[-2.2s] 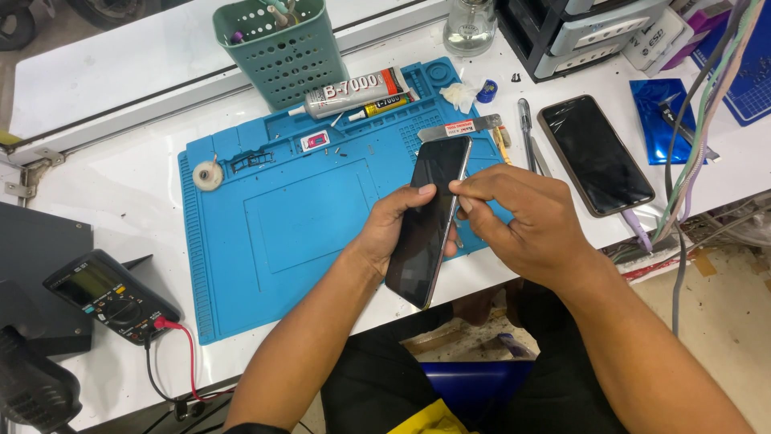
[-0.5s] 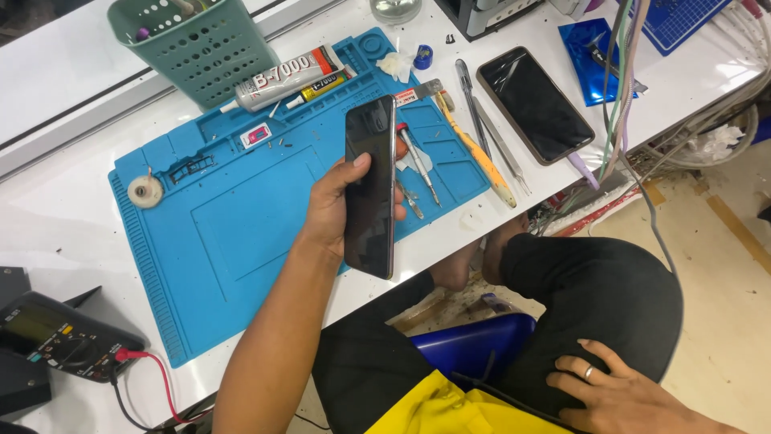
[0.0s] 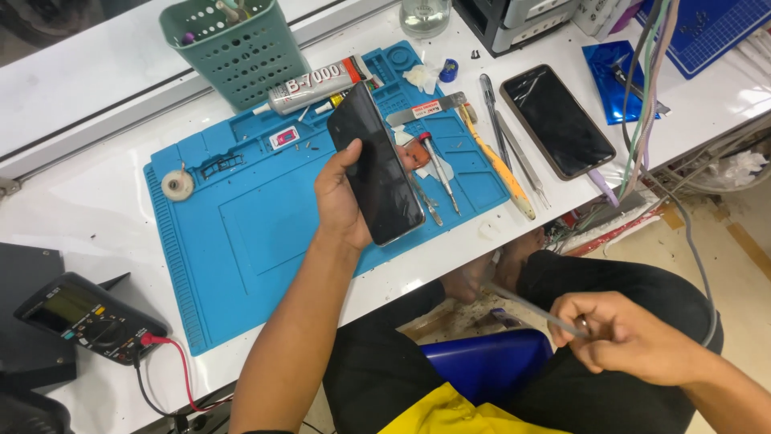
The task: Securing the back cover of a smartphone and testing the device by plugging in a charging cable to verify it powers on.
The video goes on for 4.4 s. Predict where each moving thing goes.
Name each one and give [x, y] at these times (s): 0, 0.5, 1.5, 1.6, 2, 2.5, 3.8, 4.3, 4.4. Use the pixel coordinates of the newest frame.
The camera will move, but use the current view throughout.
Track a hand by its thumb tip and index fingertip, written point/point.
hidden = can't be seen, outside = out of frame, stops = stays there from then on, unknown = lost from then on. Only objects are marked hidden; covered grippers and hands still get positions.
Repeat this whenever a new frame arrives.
black Redmi smartphone: [376, 165] [350, 159] [369, 161] [368, 161] [361, 159] [363, 156] [369, 163] stops
gray charging cable: [557, 321] [666, 312] [410, 216] [406, 217] [411, 217] [414, 227] [408, 237] stops
left hand: [359, 143]/[388, 141] [329, 135]/[352, 132] [345, 138]/[372, 125] [346, 140]/[375, 125] [346, 134]/[371, 126] [352, 134]/[386, 122] [313, 136]/[398, 126] stops
right hand: [580, 347]/[579, 350] [710, 317]/[664, 318] [427, 218]/[406, 210] [424, 220]/[404, 207] [425, 219]/[409, 208] [426, 227]/[410, 224] [411, 237]/[405, 266] stops

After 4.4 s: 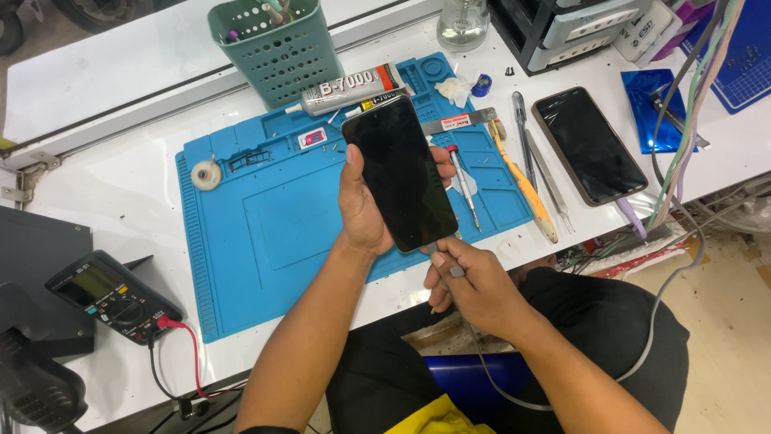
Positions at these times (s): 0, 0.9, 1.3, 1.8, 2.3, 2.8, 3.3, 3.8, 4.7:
black Redmi smartphone: [400, 174] [402, 173] [401, 174] [402, 173] [402, 174] [400, 174] [400, 173] [391, 201] [393, 220]
gray charging cable: [434, 252] [434, 252] [435, 252] [434, 252] [434, 253] [434, 251] [437, 255] [429, 274] [427, 283]
left hand: [351, 141]/[432, 139] [352, 143]/[433, 140] [352, 143]/[432, 140] [352, 141]/[432, 140] [351, 142]/[433, 140] [348, 141]/[429, 141] [342, 138]/[421, 125] [359, 127]/[363, 137] [389, 157]/[368, 154]
right hand: [432, 252]/[424, 278] [432, 252]/[423, 279] [430, 253]/[422, 279] [431, 253]/[423, 280] [430, 253]/[422, 280] [429, 258]/[422, 272] [433, 279]/[428, 253] [433, 298]/[429, 274] [519, 271]/[537, 229]

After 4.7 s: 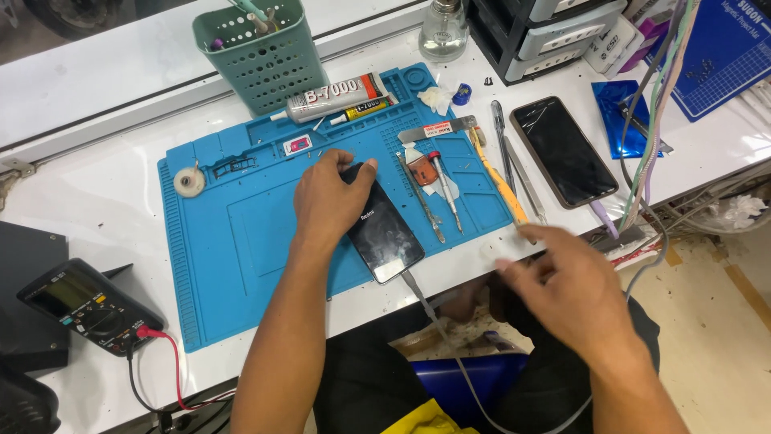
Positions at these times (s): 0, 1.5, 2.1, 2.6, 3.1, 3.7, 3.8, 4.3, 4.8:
left hand: [373, 161]/[353, 159] [380, 172]/[352, 167] [382, 176]/[354, 170] [378, 170]/[351, 164] [358, 153]/[356, 161] [347, 155]/[352, 155] stops
right hand: [501, 271]/[516, 230] [547, 219]/[556, 207] [546, 222]/[550, 213] [546, 222]/[549, 217] [538, 224]/[541, 221] [531, 228]/[534, 223] [528, 229]/[530, 225] stops

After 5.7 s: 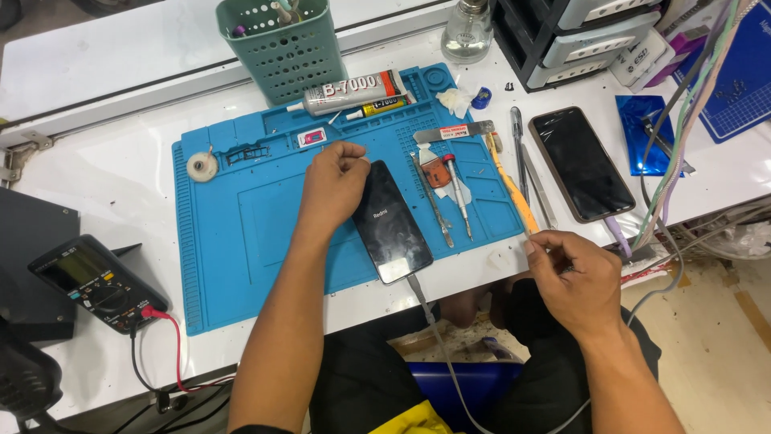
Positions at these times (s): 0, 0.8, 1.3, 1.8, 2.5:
left hand: [361, 164]/[364, 154] [370, 168]/[365, 160] [378, 171]/[366, 161] [368, 160]/[363, 159] [323, 235]/[327, 240]
right hand: [535, 240]/[535, 239] [535, 240]/[534, 238] [539, 239]/[540, 237] [547, 237]/[548, 239] [647, 292]/[641, 286]

